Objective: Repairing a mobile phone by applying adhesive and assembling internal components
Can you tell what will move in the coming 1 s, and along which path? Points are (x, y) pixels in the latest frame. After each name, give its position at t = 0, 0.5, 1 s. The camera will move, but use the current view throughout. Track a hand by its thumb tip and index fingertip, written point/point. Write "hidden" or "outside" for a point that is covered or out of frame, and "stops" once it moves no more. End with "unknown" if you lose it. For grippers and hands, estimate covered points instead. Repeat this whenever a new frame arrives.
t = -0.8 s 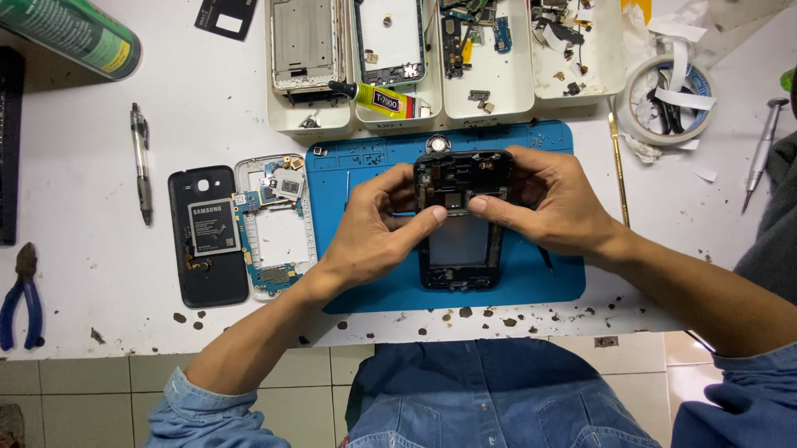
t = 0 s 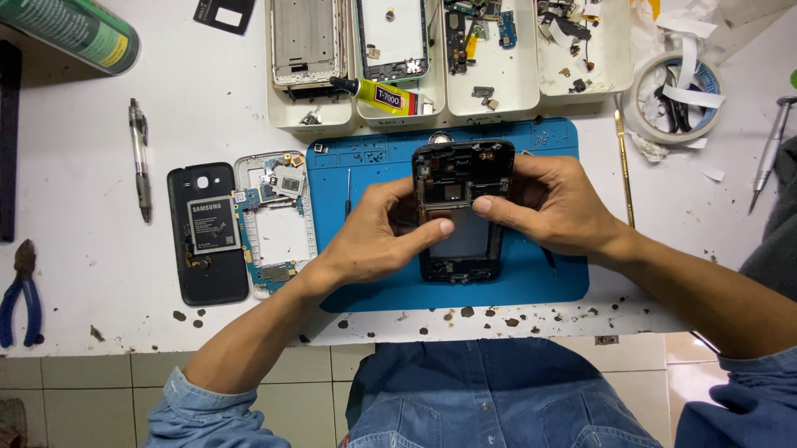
black phone frame with screen: (462, 212) (450, 195) (458, 177)
left hand: (451, 218)/(456, 204) (441, 202)/(440, 183) (454, 238)/(448, 200)
right hand: (481, 201)/(468, 161) (475, 214)/(468, 191) (483, 205)/(480, 188)

